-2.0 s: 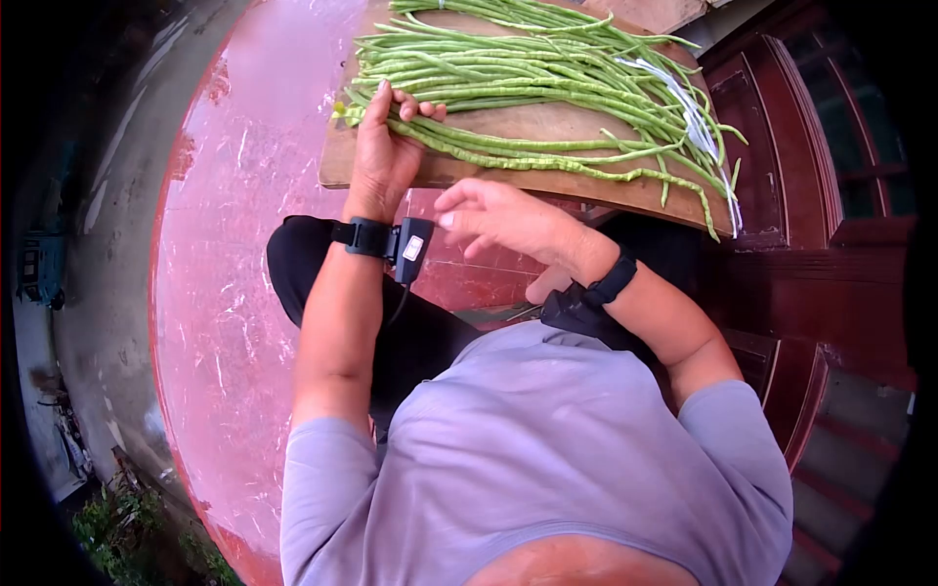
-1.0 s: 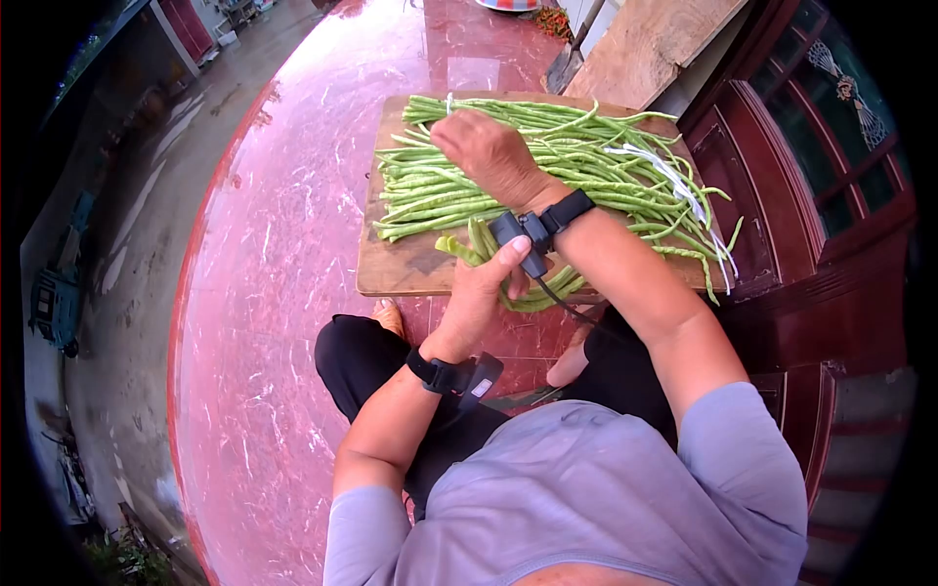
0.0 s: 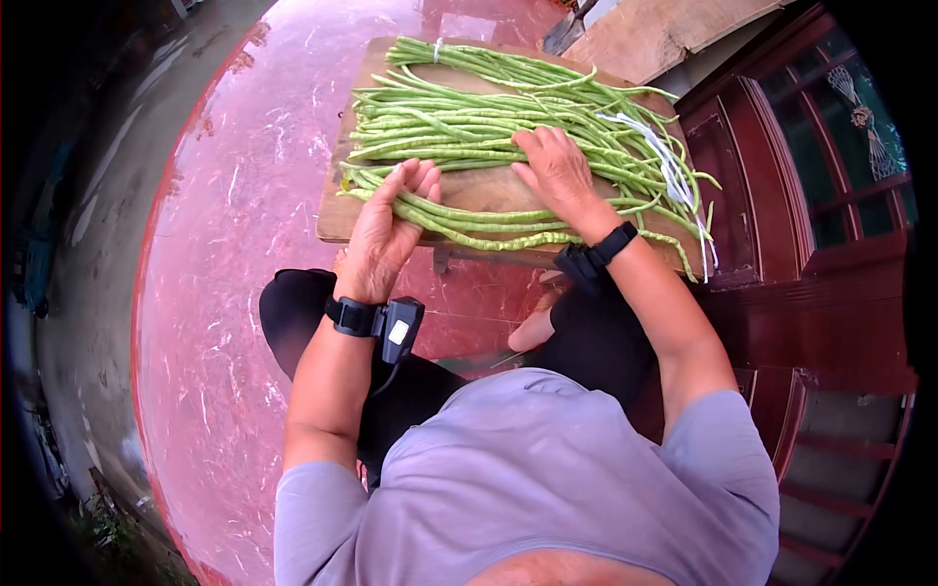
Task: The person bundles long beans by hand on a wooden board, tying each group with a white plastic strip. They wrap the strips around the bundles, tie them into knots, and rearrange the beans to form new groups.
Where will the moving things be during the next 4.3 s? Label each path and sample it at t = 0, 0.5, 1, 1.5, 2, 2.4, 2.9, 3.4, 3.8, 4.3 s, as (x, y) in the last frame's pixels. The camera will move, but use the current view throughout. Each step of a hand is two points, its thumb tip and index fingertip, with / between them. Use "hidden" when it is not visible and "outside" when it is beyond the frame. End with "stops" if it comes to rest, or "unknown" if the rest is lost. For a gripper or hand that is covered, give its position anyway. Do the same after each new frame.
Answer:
bunch of long green beans: (476, 229) (466, 228) (460, 209) (460, 216) (448, 214) (447, 213) (441, 220) (463, 226) stops
left hand: (398, 168)/(415, 161) (398, 167)/(422, 166) (382, 159)/(404, 139) (378, 158)/(402, 152) (385, 163)/(402, 150) (386, 158)/(406, 130) (385, 161)/(412, 152) (381, 179)/(399, 181) stops
right hand: (522, 167)/(520, 148) (530, 177)/(531, 163) (526, 212)/(513, 196) (525, 215)/(512, 198) (465, 203)/(458, 191) (459, 196)/(455, 183) (458, 207)/(449, 192) (476, 156)/(464, 131) (457, 179)/(452, 161) (470, 151)/(469, 137)

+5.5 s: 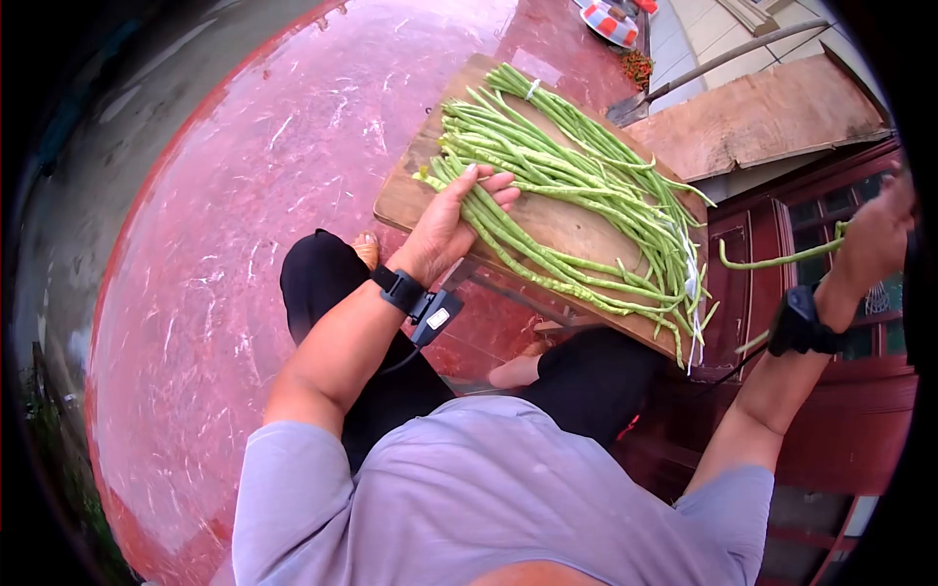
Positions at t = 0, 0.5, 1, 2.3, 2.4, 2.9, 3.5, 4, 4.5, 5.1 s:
bunch of long green beans: (535, 262) (518, 241) (514, 240) (511, 239) (510, 240) (507, 235) (528, 248) (512, 240) stops
single long green bean: (813, 252) (560, 208) (554, 222) (535, 219) (537, 213) hidden hidden hidden hidden hidden

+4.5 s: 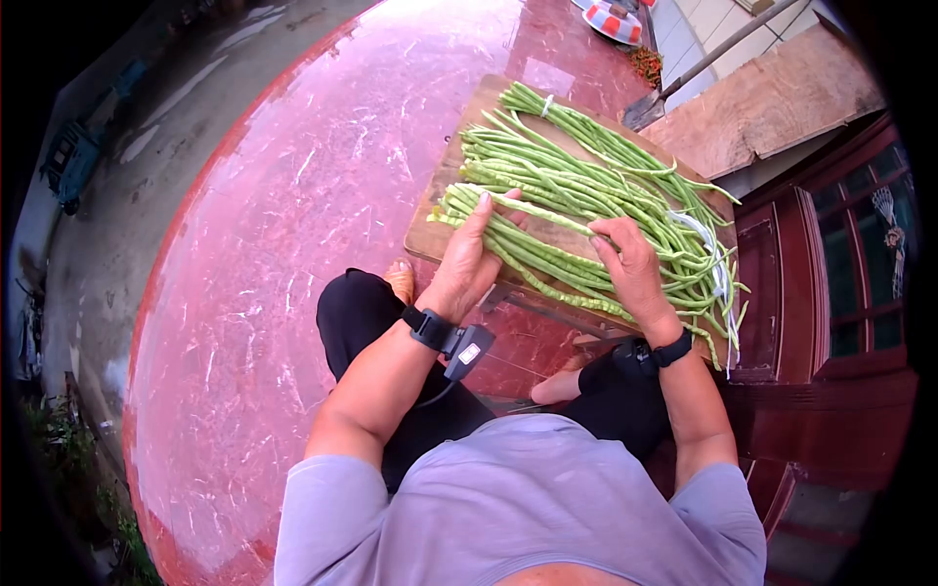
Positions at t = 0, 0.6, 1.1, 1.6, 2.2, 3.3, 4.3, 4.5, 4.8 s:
left hand: (488, 194)/(513, 193) (493, 196)/(505, 199) (490, 194)/(509, 200) (489, 198)/(503, 204) (492, 203)/(509, 204) (488, 189)/(495, 195) (514, 211)/(526, 213) (517, 211)/(527, 212) (517, 209)/(522, 204)
right hand: (596, 241)/(596, 227) (585, 261)/(581, 246) (576, 222)/(577, 203) (558, 218)/(561, 204) (554, 217)/(557, 208) (526, 283)/(541, 211) (567, 231)/(573, 211) (561, 229)/(566, 219) (571, 224)/(572, 214)

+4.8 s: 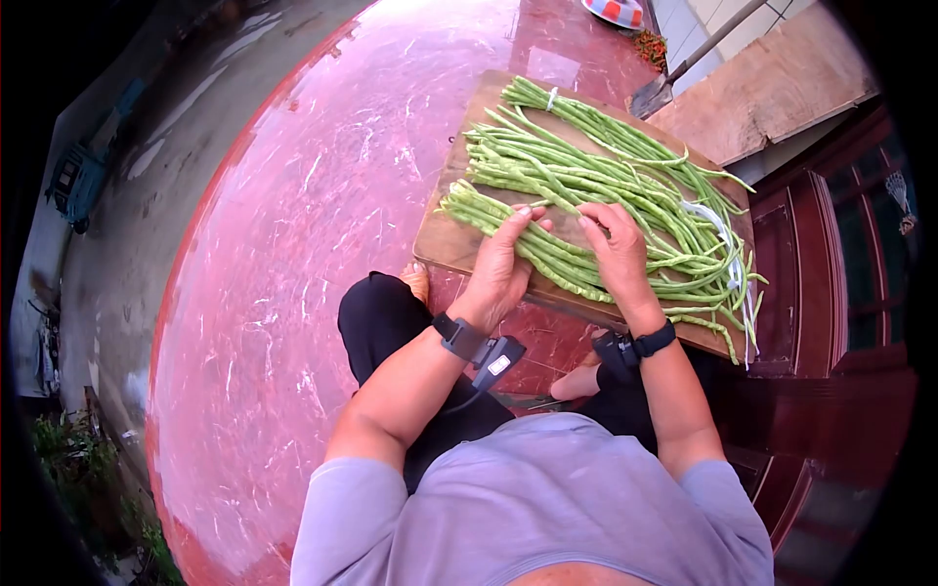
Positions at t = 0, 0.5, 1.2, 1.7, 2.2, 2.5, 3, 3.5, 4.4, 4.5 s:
bunch of long green beans: (561, 264) (561, 258) (618, 237) (667, 181) (611, 237) (599, 254) (593, 246) (580, 247) (555, 245) (556, 244)
white plastic strip: hidden hidden hidden hidden hidden (740, 272) (728, 241) (768, 113) (554, 124) (537, 108)
left hand: (525, 211)/(531, 204) (536, 215)/(545, 199) (582, 172)/(592, 178) (687, 104)/(689, 113) (452, 160)/(464, 166) (476, 167)/(484, 170) (489, 172)/(497, 173) (499, 170)/(504, 171) (501, 171)/(495, 161) (501, 172)/(492, 158)
right hand: (582, 223)/(582, 212) (580, 239)/(576, 228) (620, 278)/(649, 213) (695, 267)/(728, 221) (703, 284)/(718, 254) (745, 274)/(749, 264) (730, 220)/(732, 219) (772, 117)/(762, 114) (553, 114)/(541, 119) (544, 99)/(529, 99)

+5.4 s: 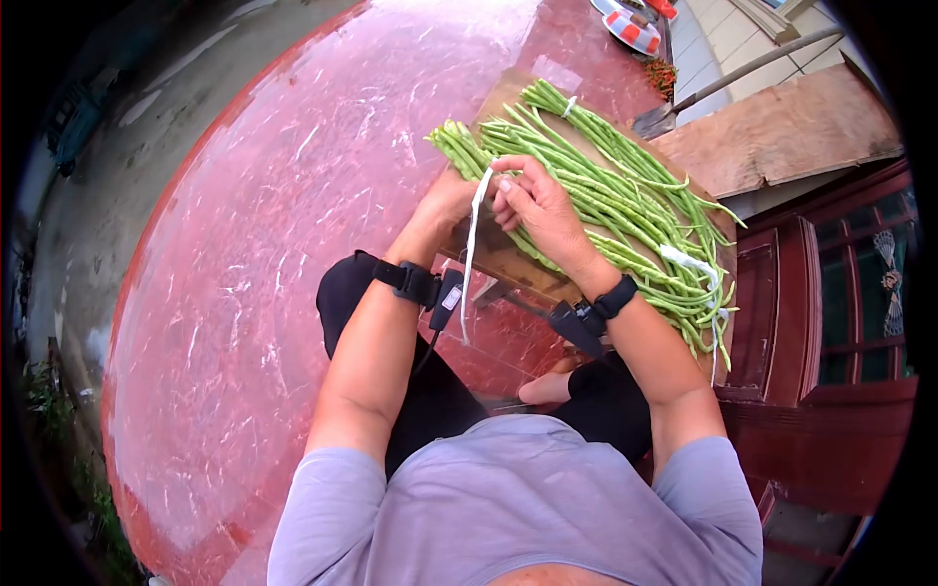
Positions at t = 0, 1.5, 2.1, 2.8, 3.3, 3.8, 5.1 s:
bunch of long green beans: (545, 249) (579, 247) (585, 249) (596, 252) stops
white plastic strip: (478, 202) (466, 206) (495, 195) (504, 186) (504, 181) (499, 166) (477, 180)
left hand: (512, 180)/(506, 186) (464, 176)/(449, 158) (467, 192)/(461, 190) (477, 174)/(475, 168) (481, 188)/(481, 180) (480, 183)/(475, 175) (458, 155)/(450, 160)
right hand: (503, 182)/(489, 172) (471, 195)/(467, 181) (479, 182)/(478, 182) (488, 176)/(487, 182) (490, 171)/(488, 176) (500, 166)/(497, 166) (520, 207)/(518, 198)

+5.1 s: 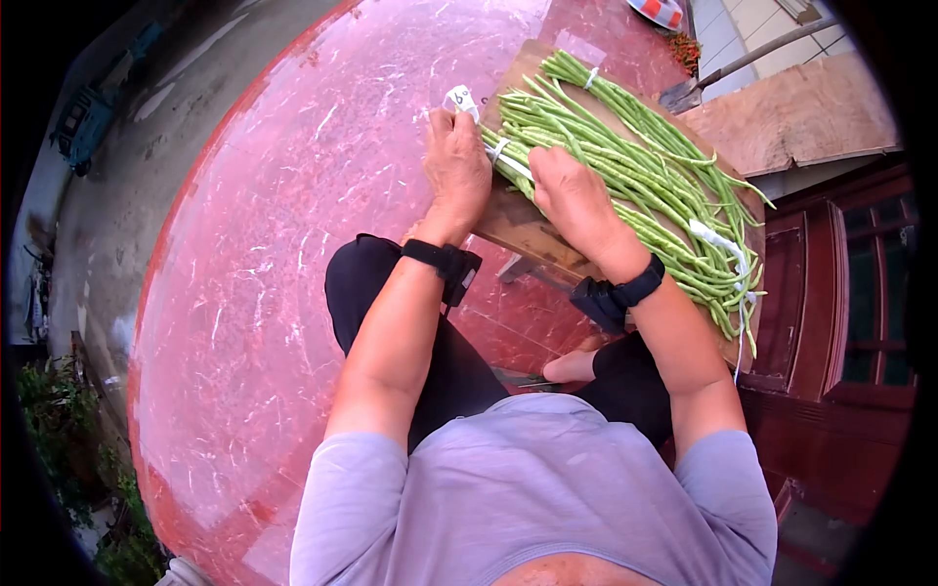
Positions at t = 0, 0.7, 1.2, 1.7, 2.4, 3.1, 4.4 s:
bunch of long green beans: (623, 234) (550, 215) (558, 191) (561, 208) (627, 200) (747, 152) (746, 147)
white plastic strip: (497, 152) (492, 158) (508, 142) (529, 139) (504, 124) (612, 23) hidden
bunch of white plastic strips: (733, 252) (733, 252) (733, 252) (733, 252) (733, 252) (710, 255) (706, 249)
left hand: (476, 127)/(469, 133) (402, 146)/(389, 137) (449, 156)/(445, 153) (520, 148)/(539, 114) (500, 90)/(511, 104) outside/(621, 3) (641, 57)/(601, 5)
right hand: (543, 180)/(540, 171) (534, 214)/(541, 156) (553, 189)/(557, 150) (596, 191)/(562, 192) (668, 279)/(681, 230) (735, 259)/(740, 211) (820, 250)/(810, 223)

